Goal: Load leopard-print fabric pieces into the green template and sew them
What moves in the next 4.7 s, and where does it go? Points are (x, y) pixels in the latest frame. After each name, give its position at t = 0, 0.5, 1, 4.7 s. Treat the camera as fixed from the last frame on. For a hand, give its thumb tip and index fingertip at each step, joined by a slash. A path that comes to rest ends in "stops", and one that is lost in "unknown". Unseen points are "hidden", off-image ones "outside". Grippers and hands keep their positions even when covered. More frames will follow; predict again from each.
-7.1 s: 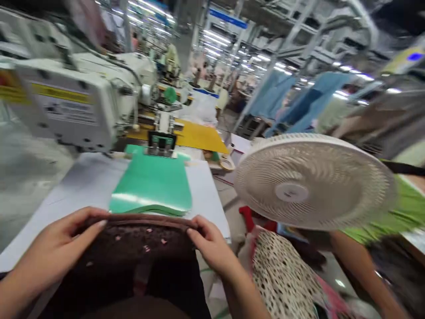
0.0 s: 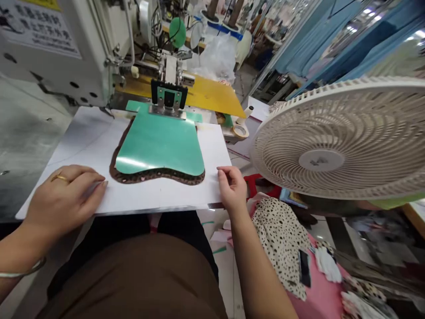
left hand: (101, 184)/(100, 180) (97, 187)/(100, 183) (98, 187)/(103, 180) outside

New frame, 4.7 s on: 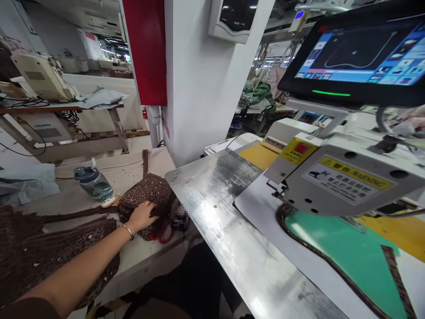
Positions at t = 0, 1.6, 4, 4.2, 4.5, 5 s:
brown leopard-print fabric piece: (147, 195) outside hidden outside outside outside
left hand: (155, 213)/(154, 207) (189, 312)/(199, 288) outside outside outside (261, 312)/(258, 304)

